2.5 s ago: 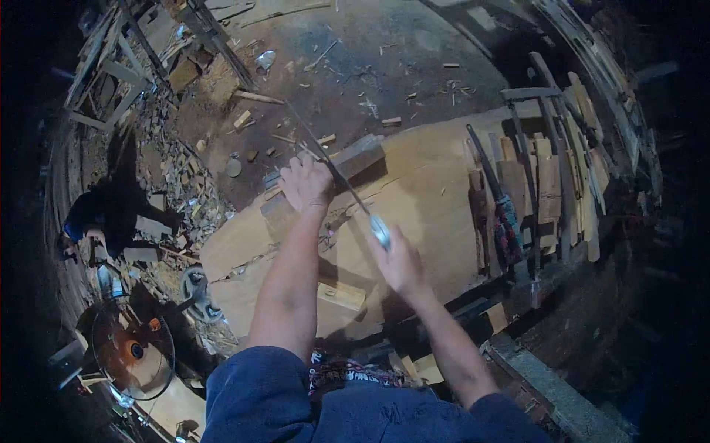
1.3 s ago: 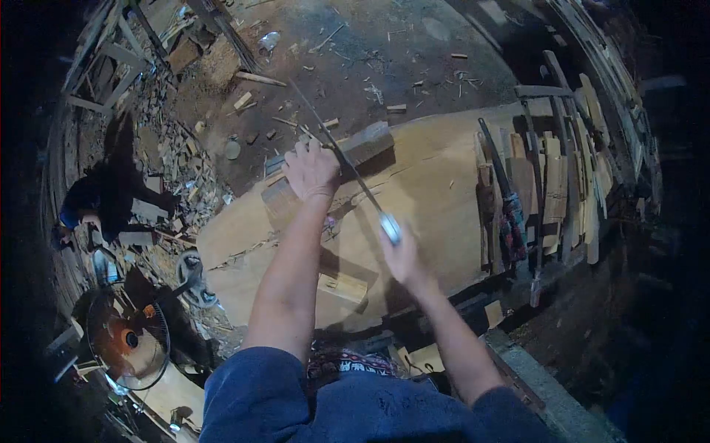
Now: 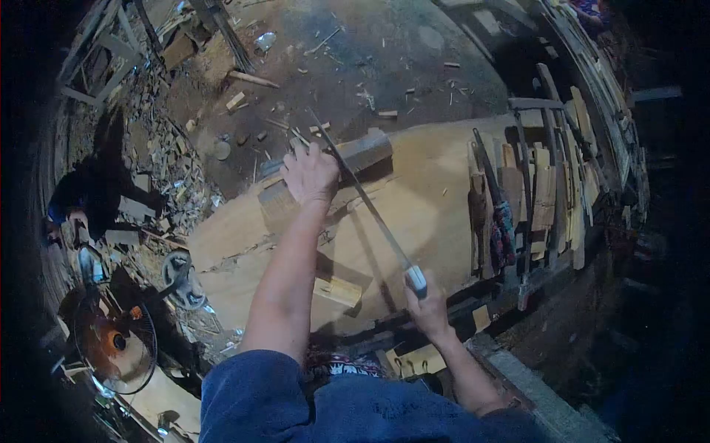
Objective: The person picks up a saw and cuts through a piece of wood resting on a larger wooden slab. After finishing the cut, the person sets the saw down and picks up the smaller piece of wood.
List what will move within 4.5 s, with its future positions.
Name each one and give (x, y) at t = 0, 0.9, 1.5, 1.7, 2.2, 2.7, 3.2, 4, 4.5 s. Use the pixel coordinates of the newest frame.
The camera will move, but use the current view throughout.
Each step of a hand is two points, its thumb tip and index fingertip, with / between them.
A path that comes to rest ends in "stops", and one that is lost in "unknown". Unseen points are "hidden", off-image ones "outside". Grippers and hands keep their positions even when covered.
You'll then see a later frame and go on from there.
hand saw with white and black handle: (367, 203) (364, 197) (354, 180) (339, 155) (340, 157) (340, 158) (332, 150) (339, 156) (338, 154)
right hand: (395, 271)/(406, 259) (391, 267)/(401, 251) (383, 250)/(391, 242) (368, 222)/(378, 219) (367, 223)/(377, 218) (364, 217)/(373, 204) (362, 213)/(372, 200) (370, 223)/(379, 219) (368, 226)/(380, 221)

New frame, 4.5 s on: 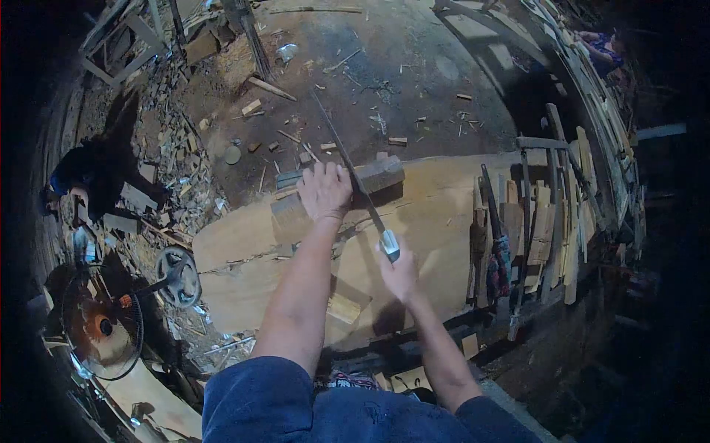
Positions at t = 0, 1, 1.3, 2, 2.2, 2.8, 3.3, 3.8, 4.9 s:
hand saw with white and black handle: (355, 176) (365, 199) (379, 230) (367, 178) (370, 186) (375, 201) (384, 225) (387, 231) (370, 183)
right hand: (377, 248)/(388, 244) (389, 274)/(397, 269) (400, 299)/(407, 294) (384, 246)/(394, 241) (384, 252)/(395, 248) (392, 271)/(402, 263) (397, 293)/(406, 290) (404, 299)/(413, 292) (384, 245)/(393, 240)

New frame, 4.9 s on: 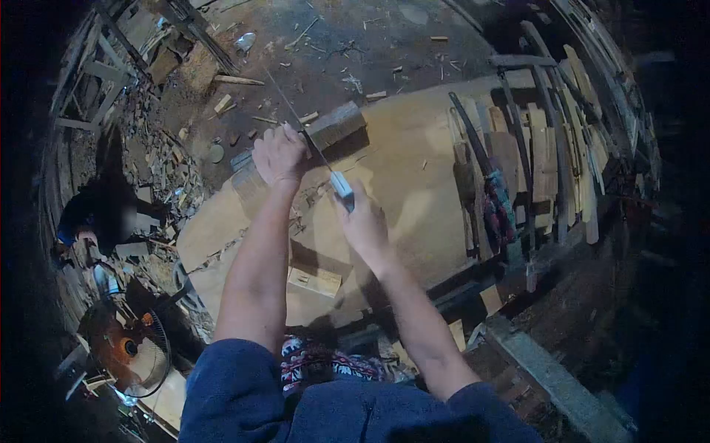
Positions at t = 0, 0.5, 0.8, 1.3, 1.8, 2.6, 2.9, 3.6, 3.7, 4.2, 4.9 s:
hand saw with white and black handle: (311, 141) (314, 144) (326, 164) (311, 140) (302, 130) (319, 142) (331, 160) (339, 175) (340, 179) (323, 146) (308, 130)
right hand: (342, 205)/(354, 197) (339, 205)/(353, 199) (360, 240)/(371, 234) (343, 210)/(354, 205) (333, 195)/(347, 191) (346, 214)/(358, 208) (362, 239)/(374, 234) (365, 246)/(378, 243) (367, 251)/(379, 249) (349, 218)/(360, 215) (330, 185)/(343, 183)

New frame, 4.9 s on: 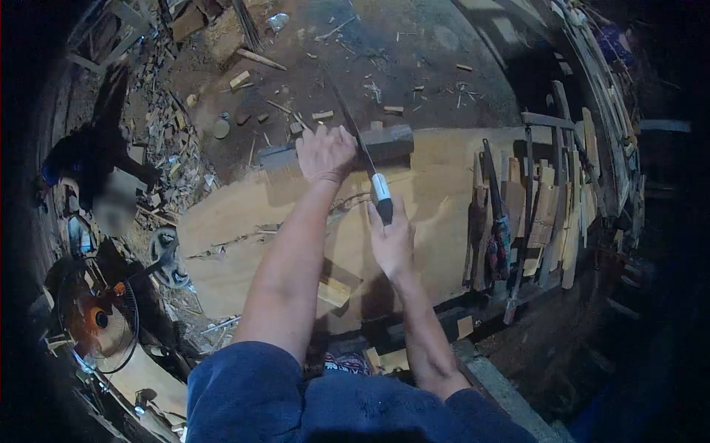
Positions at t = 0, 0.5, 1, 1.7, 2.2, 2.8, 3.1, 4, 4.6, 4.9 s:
hand saw with white and black handle: (362, 146) (361, 140) (374, 179) (368, 157) (369, 164) (368, 157) (376, 168) (380, 200) (372, 185) (386, 222)
right hand: (373, 206)/(383, 206) (373, 187)/(386, 182) (392, 256)/(400, 251) (389, 232)/(388, 234) (390, 228)/(386, 236) (403, 230)/(394, 242) (396, 234)/(390, 240) (402, 290)/(396, 294) (392, 269)/(387, 270) (407, 302)/(404, 299)

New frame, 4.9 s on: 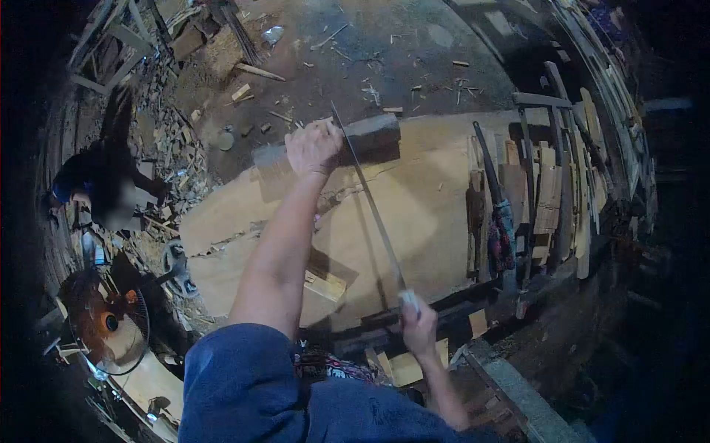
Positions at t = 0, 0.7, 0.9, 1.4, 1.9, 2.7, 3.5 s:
hand saw with white and black handle: (374, 209) (353, 154) (368, 196) (372, 206) (365, 186) (368, 196) (363, 183)
right hand: (400, 291)/(398, 290) (371, 222)/(372, 227) (390, 272)/(387, 270) (397, 282)/(394, 285) (388, 255)/(384, 259) (394, 270)/(389, 276) (388, 260)/(385, 258)

